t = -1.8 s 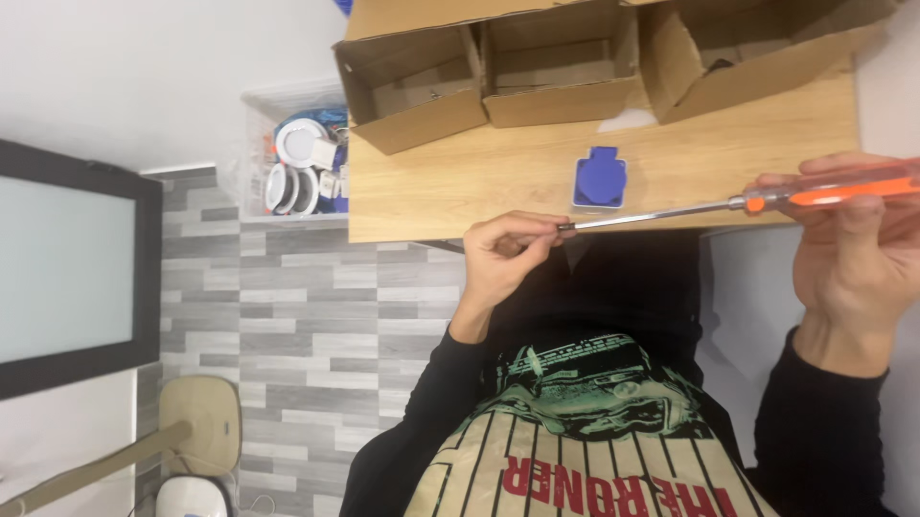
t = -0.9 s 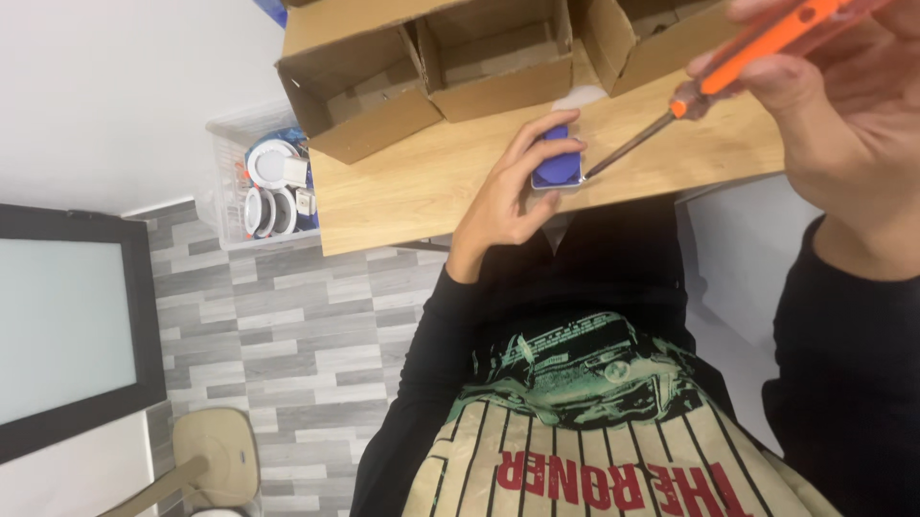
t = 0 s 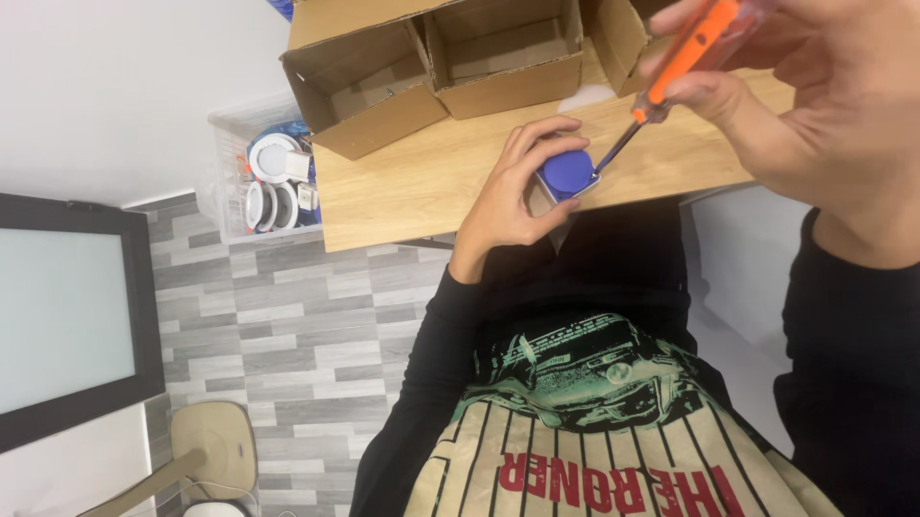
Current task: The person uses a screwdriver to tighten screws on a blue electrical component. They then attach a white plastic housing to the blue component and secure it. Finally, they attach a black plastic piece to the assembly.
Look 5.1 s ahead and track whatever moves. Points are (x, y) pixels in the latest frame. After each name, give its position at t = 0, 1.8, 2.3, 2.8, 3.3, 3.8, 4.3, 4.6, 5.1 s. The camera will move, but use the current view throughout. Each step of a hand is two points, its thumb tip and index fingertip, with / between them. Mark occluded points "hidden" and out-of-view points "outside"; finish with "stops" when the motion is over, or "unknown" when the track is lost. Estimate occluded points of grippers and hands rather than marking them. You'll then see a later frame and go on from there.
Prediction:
orange-handled screwdriver: (650, 106) (654, 93) (651, 95) (645, 109) (649, 105) (643, 115) (651, 105) (652, 103) (639, 125)
right hand: (654, 79)/(662, 27) (585, 116)/(712, 26) (644, 108)/(666, 52) (652, 116)/(669, 36) (626, 139)/(667, 90) (655, 116)/(639, 73) (633, 133)/(668, 90) (594, 125)/(702, 54) (674, 120)/(628, 76)

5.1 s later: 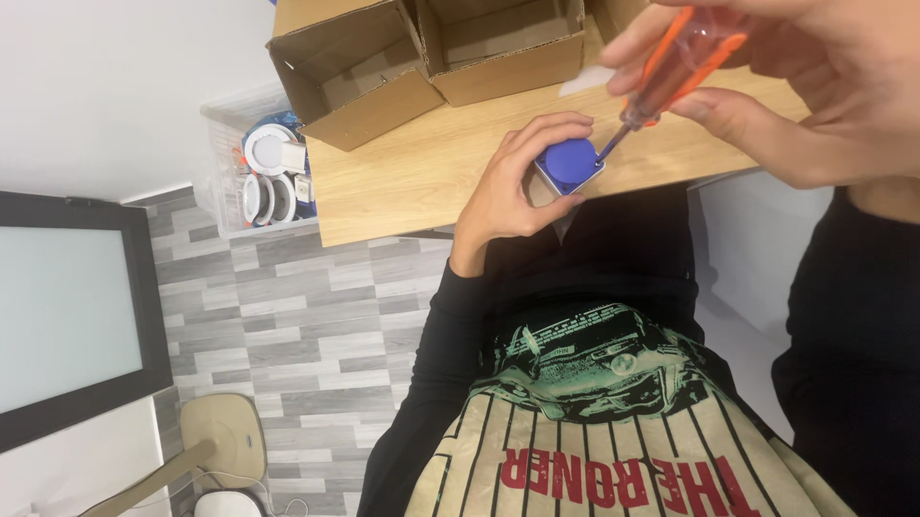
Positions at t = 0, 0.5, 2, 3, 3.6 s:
orange-handled screwdriver: (641, 109) (651, 88) (656, 106) (639, 95) (648, 83)
right hand: (679, 103)/(629, 56) (615, 98)/(685, 46) (695, 100)/(648, 57) (623, 112)/(645, 71) (615, 109)/(674, 62)

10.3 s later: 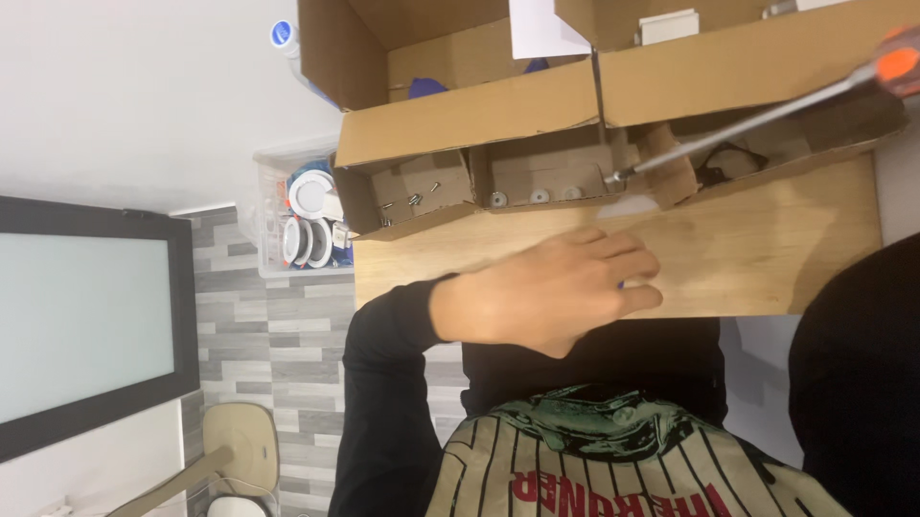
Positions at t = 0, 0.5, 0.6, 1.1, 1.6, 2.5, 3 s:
orange-handled screwdriver: hidden (780, 204) (753, 211) (689, 203) (676, 189) (678, 200) (689, 227)
blue socket with white housing: (622, 284) (616, 265) (617, 261) (613, 259) (606, 258) stops
small silver screw: (618, 208) (652, 242) (649, 247) (641, 232) (638, 224) (642, 228) (641, 232)
left hand: (580, 309)/(641, 296) (611, 289)/(602, 246) (624, 293)/(598, 244) (636, 315)/(661, 225) (619, 315)/(643, 246) (615, 318)/(637, 245) (617, 314)/(647, 245)

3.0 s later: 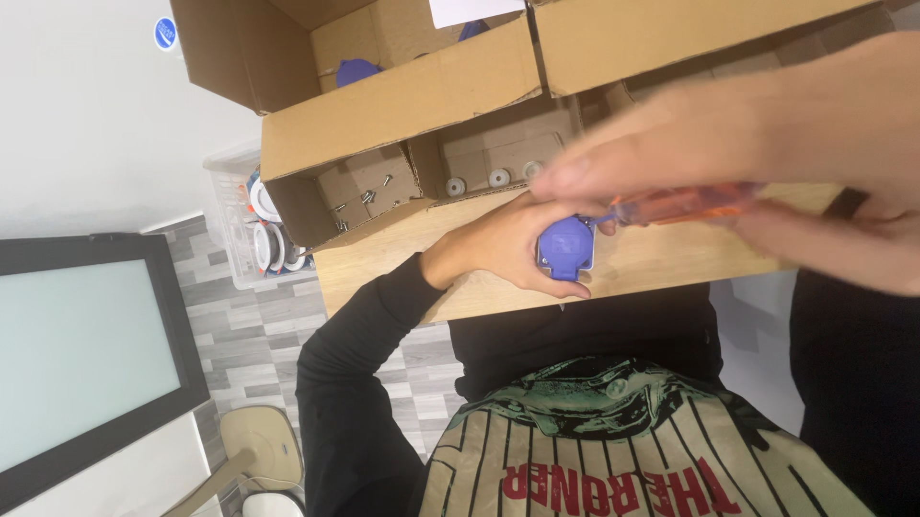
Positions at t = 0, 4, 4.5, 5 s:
orange-handled screwdriver: (640, 210) hidden hidden (624, 259)
left hand: (584, 300)/(607, 222) (626, 283)/(650, 235) (582, 314)/(614, 225) (582, 296)/(594, 248)

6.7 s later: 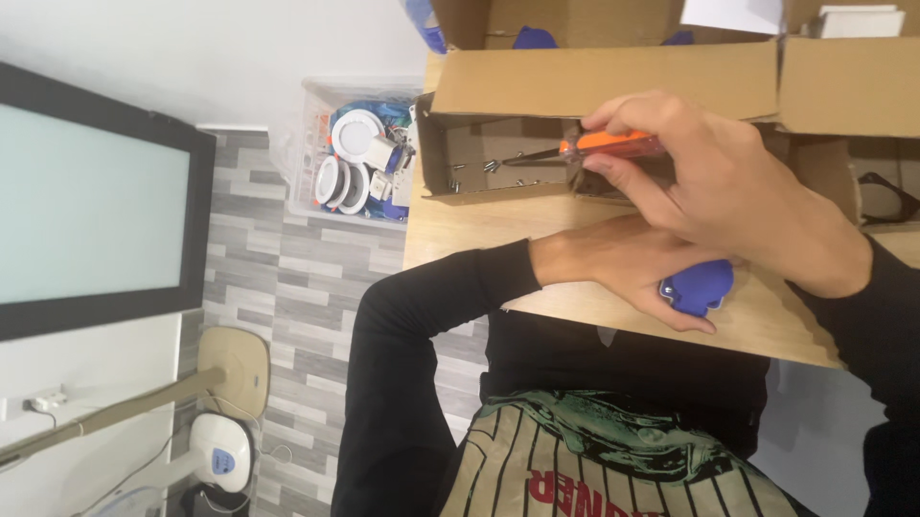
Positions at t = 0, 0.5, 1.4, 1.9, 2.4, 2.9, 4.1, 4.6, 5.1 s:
orange-handled screwdriver: (575, 148) (577, 162) (553, 156) (551, 170) (572, 158) (620, 127) hidden (815, 164) (855, 260)
small cardboard box of screws: (499, 158) (499, 158) (499, 158) (499, 158) (499, 158) (499, 161) (505, 192) stops
small silver screw: hidden hidden hidden hidden hidden (506, 155) hidden (543, 209) (539, 294)
left hand: (705, 331)/(736, 267) (707, 335)/(743, 268) (708, 334)/(742, 265) (709, 334)/(748, 263) (721, 354)/(750, 278) (501, 210)/(494, 212) (528, 223)/(503, 180) (577, 228)/(586, 212) (547, 296)/(548, 289)
right hand: (596, 168)/(606, 121) (600, 178)/(609, 125) (584, 178)/(591, 142) (588, 183)/(594, 142) (605, 170)/(611, 115) (676, 133)/(707, 66) unknown

